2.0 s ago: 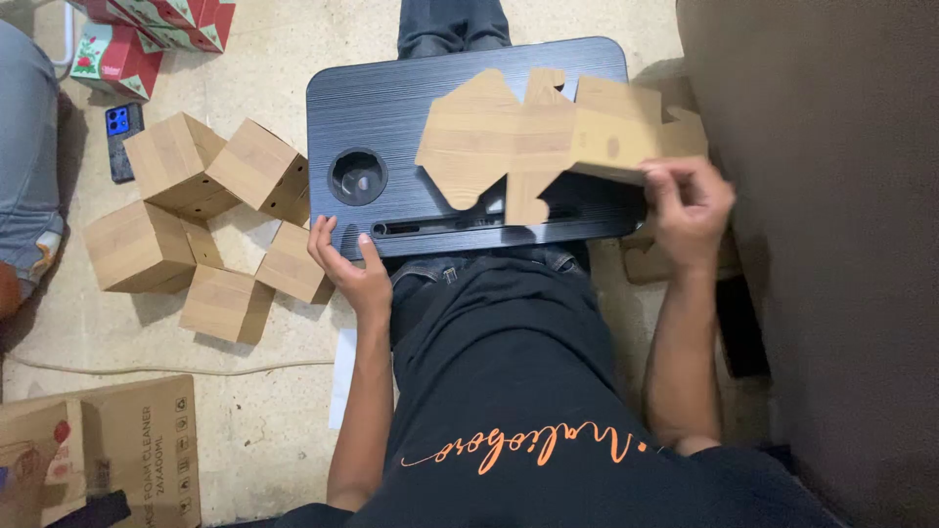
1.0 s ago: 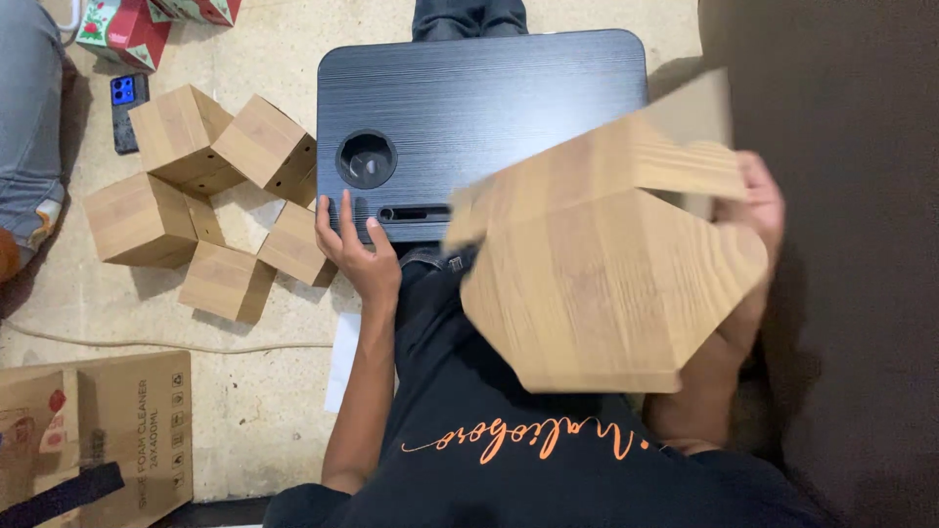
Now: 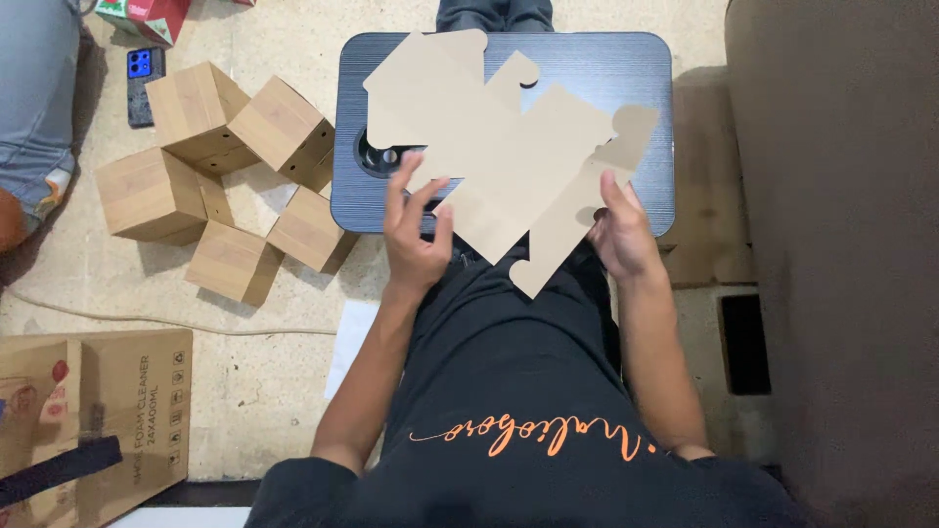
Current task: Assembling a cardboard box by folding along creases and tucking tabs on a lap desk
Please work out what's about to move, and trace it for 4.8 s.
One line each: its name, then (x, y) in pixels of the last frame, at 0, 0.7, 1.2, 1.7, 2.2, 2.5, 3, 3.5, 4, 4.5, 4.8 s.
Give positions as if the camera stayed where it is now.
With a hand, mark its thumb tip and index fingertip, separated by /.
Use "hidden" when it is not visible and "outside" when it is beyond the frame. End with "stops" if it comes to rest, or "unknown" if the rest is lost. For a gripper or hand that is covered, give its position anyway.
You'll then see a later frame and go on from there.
wood-patterned cardboard box blank: (506, 154) (486, 139) (483, 139) (482, 125) (498, 107) (498, 95) (506, 96) stops
left hand: (447, 204)/(448, 181) (499, 255)/(514, 153) (487, 209)/(513, 183) (527, 249)/(527, 194) (509, 201)/(525, 164) (517, 181)/(495, 127) (514, 167)/(504, 118) (506, 174)/(506, 117) (505, 170)/(507, 132) (513, 172)/(508, 132) (499, 165)/(508, 133)
right hand: (609, 173)/(595, 155) (517, 210)/(561, 139) (518, 208)/(541, 165) (512, 226)/(530, 173) (523, 180)/(545, 141) (523, 181)/(547, 151) (513, 164)/(540, 121) (542, 163)/(544, 120) (564, 164)/(547, 126) (520, 166)/(544, 127) (549, 158)/(545, 125)

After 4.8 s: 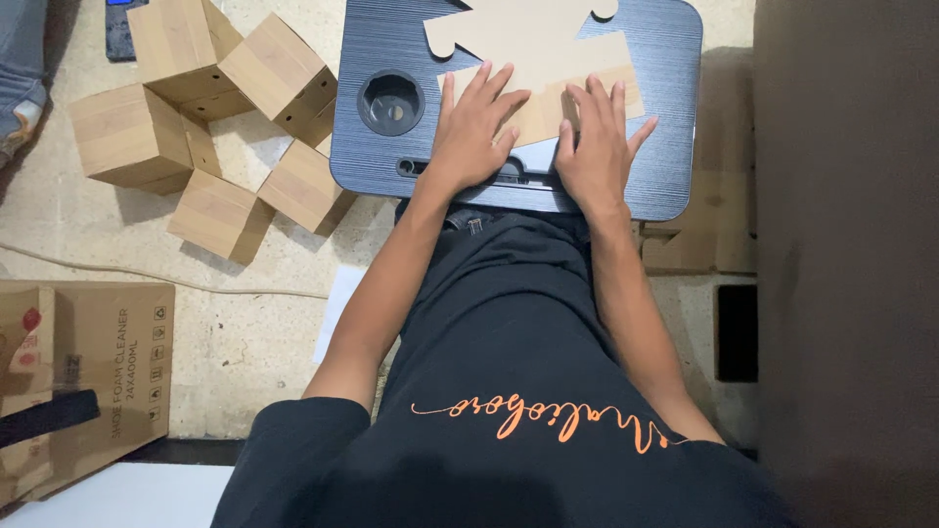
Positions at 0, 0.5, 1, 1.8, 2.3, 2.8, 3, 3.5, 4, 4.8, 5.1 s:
left hand: (514, 131)/(527, 97) (503, 120)/(526, 97) (528, 139)/(528, 98) (503, 120)/(527, 96) (526, 140)/(526, 95) (525, 141)/(527, 94) (525, 141)/(526, 94) (527, 142)/(513, 78) (533, 144)/(512, 93) (532, 169)/(536, 125) (518, 165)/(537, 136)
right hand: (568, 127)/(567, 91) (589, 150)/(568, 95) (538, 132)/(566, 90) (578, 122)/(568, 94) (533, 133)/(570, 86) (584, 141)/(565, 88) (565, 128)/(568, 89) (575, 121)/(569, 88) (578, 132)/(574, 89) (612, 113)/(630, 81) (636, 113)/(654, 87)

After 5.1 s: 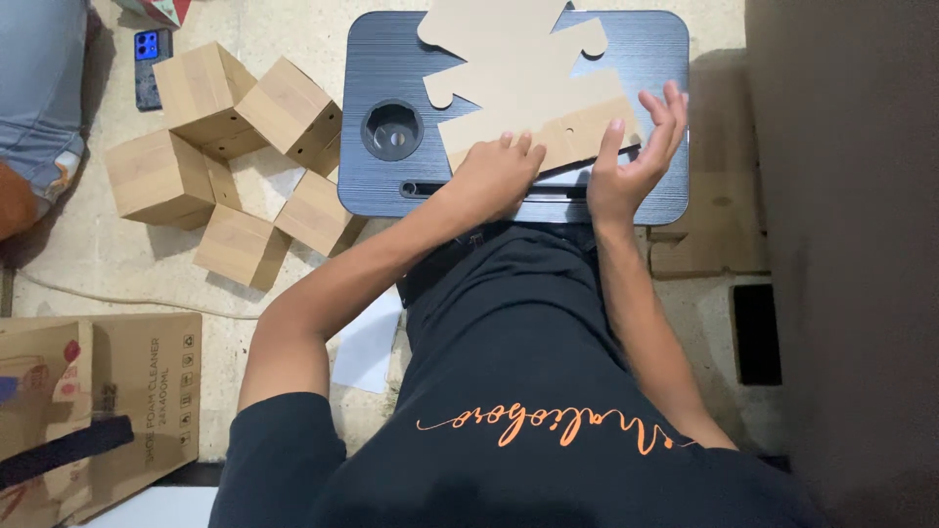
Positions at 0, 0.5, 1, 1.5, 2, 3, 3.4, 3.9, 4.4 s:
wood-patterned cardboard box blank: (525, 88) (541, 98) (526, 94) (524, 91) (526, 72) (530, 82) (531, 114) stops
left hand: (517, 179)/(533, 151) (522, 103)/(526, 62) (527, 148)/(528, 102) (519, 162)/(524, 108) (540, 118)/(546, 86) (534, 133)/(547, 95) (537, 177)/(552, 136) stops
right hand: (623, 122)/(638, 96) (612, 122)/(630, 94) (567, 134)/(549, 153) (539, 155)/(528, 173) (558, 123)/(563, 99) (550, 133)/(570, 91) (563, 199)/(549, 164) (554, 195)/(554, 155) (582, 166)/(588, 131)

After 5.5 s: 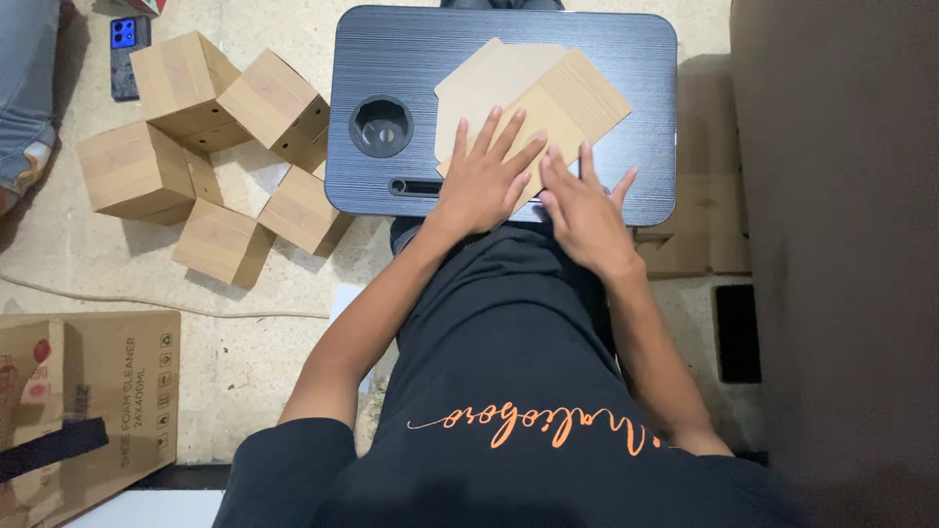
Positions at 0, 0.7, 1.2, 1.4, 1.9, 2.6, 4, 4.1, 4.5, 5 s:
wood-patterned cardboard box blank: (528, 114) (529, 115) (529, 115) (528, 114) (528, 116) (540, 110) (554, 105) (549, 109) (547, 102) (552, 95)
left hand: (529, 176)/(545, 141) (528, 177)/(545, 141) (529, 176)/(546, 141) (529, 176)/(544, 140) (544, 209)/(544, 144) (535, 180)/(539, 136) (525, 156)/(516, 191) (512, 155)/(503, 185) (508, 146)/(498, 186) (497, 146)/(489, 192)
right hand: (541, 194)/(542, 160) (538, 200)/(538, 168) (556, 170)/(563, 133) (543, 190)/(546, 153) (569, 163)/(581, 129) (542, 150)/(542, 161) (563, 153)/(519, 181) (554, 154)/(522, 181) (557, 146)/(552, 178) (615, 149)/(549, 187)

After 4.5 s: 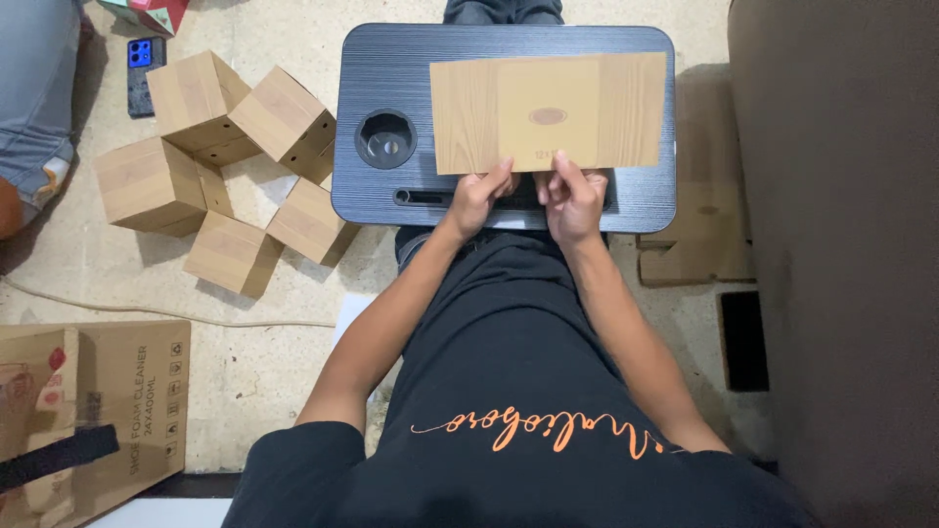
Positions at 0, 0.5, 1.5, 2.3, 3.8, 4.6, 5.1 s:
wood-patterned cardboard box blank: (547, 113) (552, 106) (543, 134) (531, 148) (525, 108) stops
left hand: (510, 156)/(500, 194) (499, 156)/(491, 201) (513, 125)/(483, 45) (448, 89)/(482, 95) (537, 171)/(547, 139) (542, 185)/(544, 135) (542, 186)/(538, 136)
right hand: (557, 155)/(553, 186) (614, 157)/(550, 195) (554, 169)/(539, 159) (666, 172)/(664, 113) (545, 207)/(536, 178) (592, 156)/(587, 132) (560, 185)/(549, 164)

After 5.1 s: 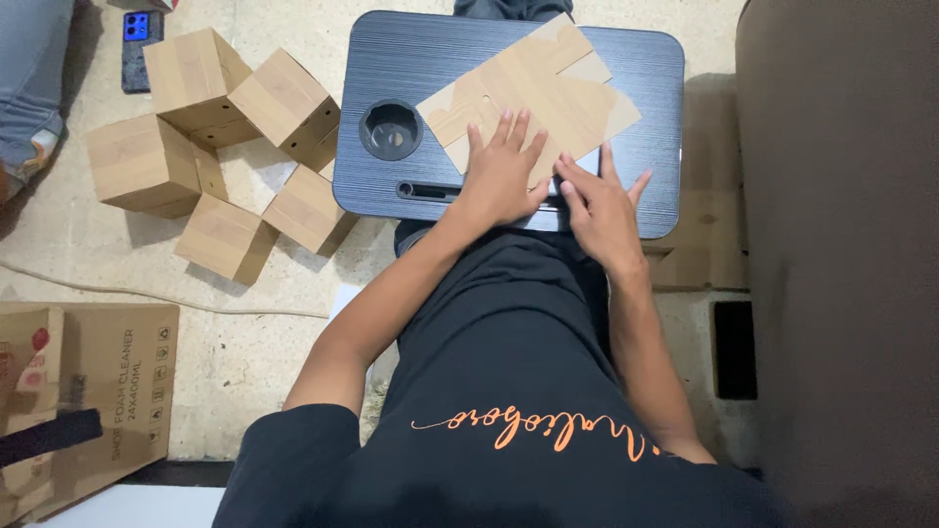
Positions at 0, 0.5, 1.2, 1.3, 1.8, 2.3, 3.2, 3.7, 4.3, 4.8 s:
wood-patterned cardboard box blank: (530, 107) (530, 103) (615, 74) (606, 76) (565, 92) (565, 95) (556, 96) (546, 90) (552, 101) (543, 116)
left hand: (546, 186)/(544, 135) (547, 173)/(543, 133) (523, 142)/(507, 129) (532, 145)/(504, 126) (543, 131)/(543, 168) (547, 142)/(541, 176) (541, 145)/(534, 183) (524, 130)/(523, 175) (537, 190)/(533, 207) (501, 117)/(475, 29)
right hand: (565, 186)/(555, 164) (605, 155)/(597, 155) (605, 125)/(599, 143) (599, 124)/(594, 141) (542, 143)/(545, 145) (546, 142)/(545, 152) (562, 146)/(540, 157) (593, 129)/(578, 172) (594, 130)/(578, 136) (578, 138)/(565, 125)

